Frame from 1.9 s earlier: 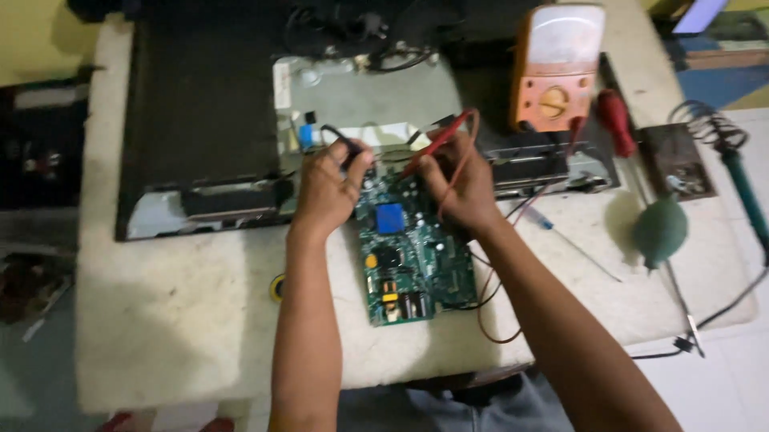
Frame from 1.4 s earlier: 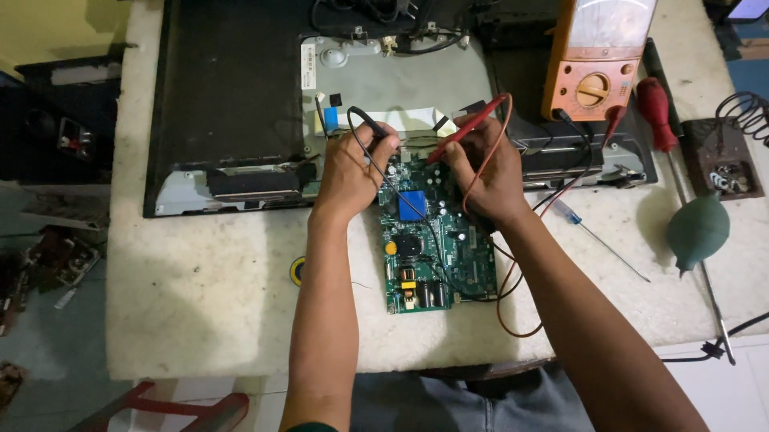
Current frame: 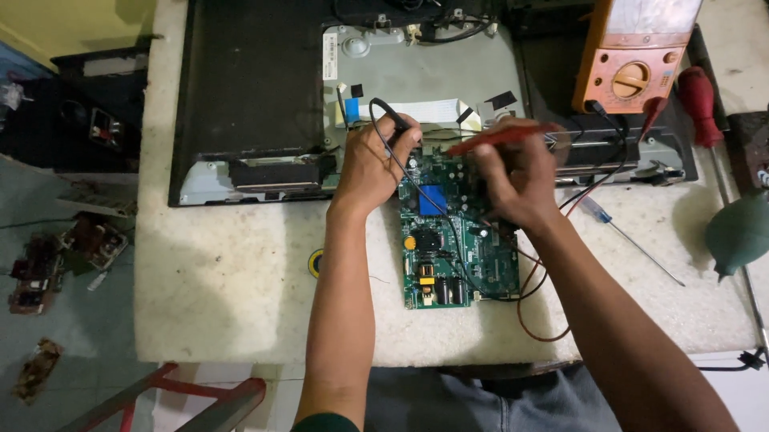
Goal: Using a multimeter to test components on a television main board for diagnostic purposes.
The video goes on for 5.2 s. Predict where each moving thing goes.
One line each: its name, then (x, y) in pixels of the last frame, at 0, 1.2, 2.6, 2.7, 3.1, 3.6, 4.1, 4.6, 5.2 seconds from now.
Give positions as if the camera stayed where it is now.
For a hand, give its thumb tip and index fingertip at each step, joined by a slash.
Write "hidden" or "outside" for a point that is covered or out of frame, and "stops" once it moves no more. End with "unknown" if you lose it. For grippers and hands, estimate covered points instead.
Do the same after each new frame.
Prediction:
red multimeter probe: (499, 137) (510, 213) (502, 212) (500, 212) (501, 211) (503, 213) (509, 211) (627, 241) (663, 240)
right hand: (480, 150)/(488, 132) (493, 206)/(492, 210) (483, 209)/(495, 202) (484, 210)/(495, 204) (484, 209)/(497, 203) (486, 210)/(497, 206) (494, 210)/(501, 205) (617, 236)/(643, 236) (657, 233)/(667, 234)

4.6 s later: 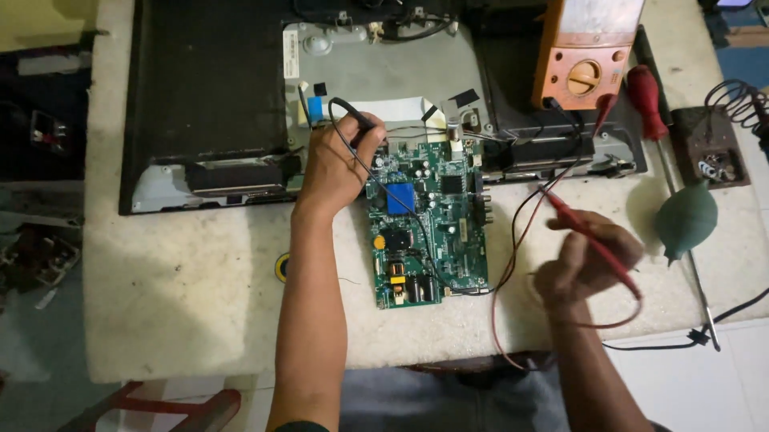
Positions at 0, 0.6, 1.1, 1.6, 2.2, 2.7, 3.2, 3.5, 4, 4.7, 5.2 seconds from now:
red multimeter probe: (586, 235) (621, 232) hidden hidden (587, 230) (584, 224) stops
right hand: (577, 231)/(601, 231) (615, 226)/(624, 226) (688, 277)/(659, 255) unknown

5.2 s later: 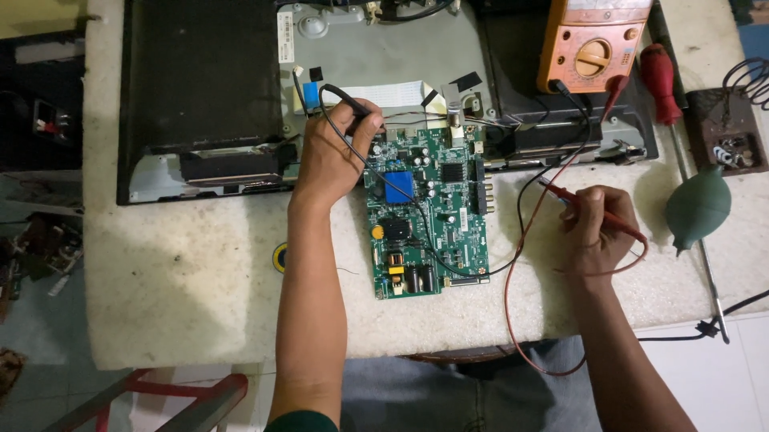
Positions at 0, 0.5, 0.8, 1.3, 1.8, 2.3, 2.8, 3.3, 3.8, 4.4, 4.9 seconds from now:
red multimeter probe: (590, 209) (484, 213) (517, 170) (385, 134) (382, 140) (355, 156) (365, 146) (367, 147) (461, 139) (632, 183) (389, 122)
black multimeter probe: (359, 109) (357, 111) (359, 108) (357, 108) (358, 108) (341, 122) (353, 113) (354, 113) (355, 109) (363, 119) (375, 151)
left hand: (376, 116)/(379, 117) (378, 116)/(379, 112) (375, 114)/(378, 112) (375, 115)/(379, 114) (377, 115)/(382, 113) (376, 120)/(376, 117) (376, 121)/(376, 122) (372, 120)/(375, 121) (377, 113)/(377, 111) (387, 132)/(394, 128) (394, 154)/(394, 122)
right hand: (596, 191)/(584, 198) (479, 180)/(479, 169) (480, 176)/(483, 166) (366, 162)/(354, 146) (376, 165)/(368, 150) (344, 174)/(351, 179) (363, 166)/(365, 167) (366, 167)/(364, 167) (428, 151)/(430, 142) (605, 168)/(600, 172) (385, 167)/(377, 89)

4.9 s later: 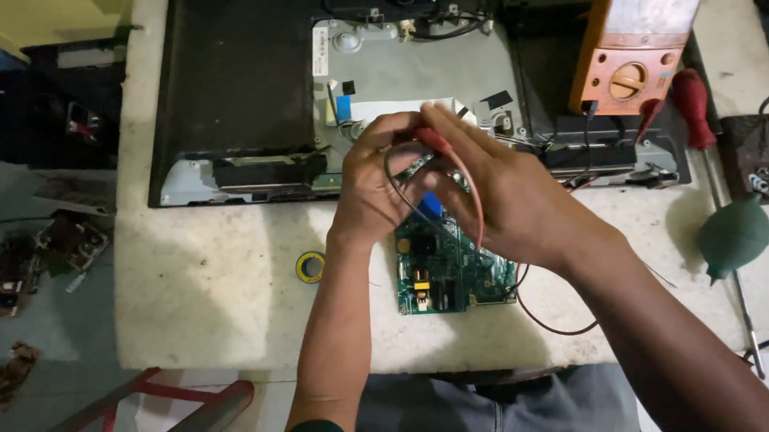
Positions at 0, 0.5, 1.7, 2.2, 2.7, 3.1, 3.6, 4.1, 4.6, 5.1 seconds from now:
red multimeter probe: (433, 140) (373, 132) (369, 130) (376, 128) (372, 128) (368, 126) (374, 129) (373, 128) (377, 127) (371, 129)
black multimeter probe: (417, 168) (528, 160) hidden hidden (576, 218) (519, 236) (494, 232) (503, 165) (495, 149) (480, 157)
left hand: (434, 172)/(435, 140) (417, 152)/(396, 136) (394, 128)/(393, 111) (400, 129)/(398, 110) (396, 127)/(391, 108) (392, 125)/(385, 109) (405, 133)/(398, 121) stops
right hand: (428, 185)/(424, 108) (519, 171)/(510, 150) (745, 222)/(750, 223) outside (564, 209)/(563, 203) (501, 228)/(504, 221) (478, 229)/(482, 222) (468, 167)/(466, 166) (466, 151)/(463, 155) (456, 164)/(456, 162)

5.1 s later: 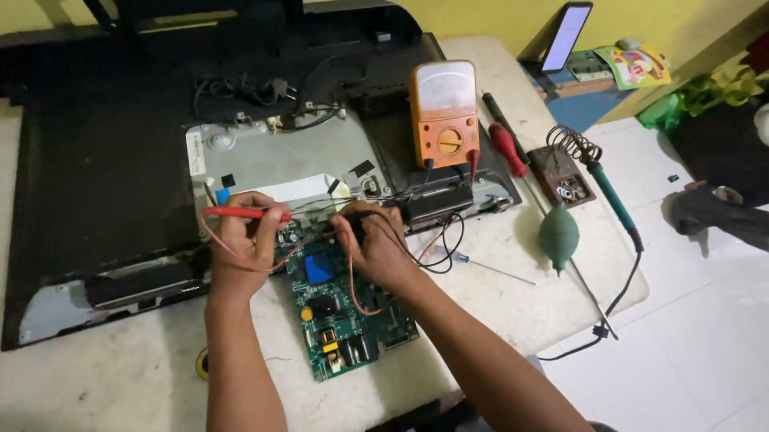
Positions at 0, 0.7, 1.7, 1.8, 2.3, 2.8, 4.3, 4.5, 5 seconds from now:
black multimeter probe: (353, 217) (410, 267) (390, 264) (390, 264) (390, 260) (391, 255) (392, 255) (393, 255) (427, 222)
right hand: (333, 227)/(336, 225) (411, 267)/(405, 257) (376, 264)/(373, 248) (377, 262)/(373, 247) (378, 264)/(373, 251) (375, 259)/(371, 248) (374, 255)/(373, 246) (374, 255)/(374, 246) (425, 228)/(418, 224)

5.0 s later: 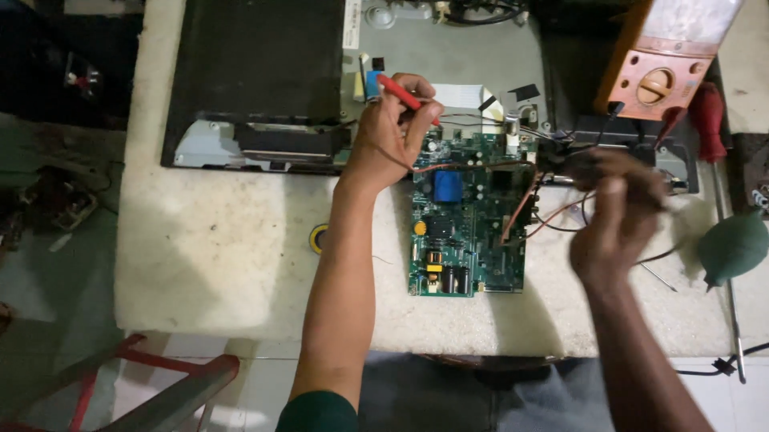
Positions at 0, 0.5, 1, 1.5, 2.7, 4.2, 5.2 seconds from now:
black multimeter probe: (607, 175) (558, 123) (511, 128) (441, 149) (432, 154) (617, 213) (573, 224)
right hand: (602, 181)/(591, 174) (527, 144)/(518, 143) (486, 153)/(486, 146) (421, 172)/(417, 165) (414, 168)/(421, 164) (586, 210)/(590, 217) (559, 248)/(543, 220)

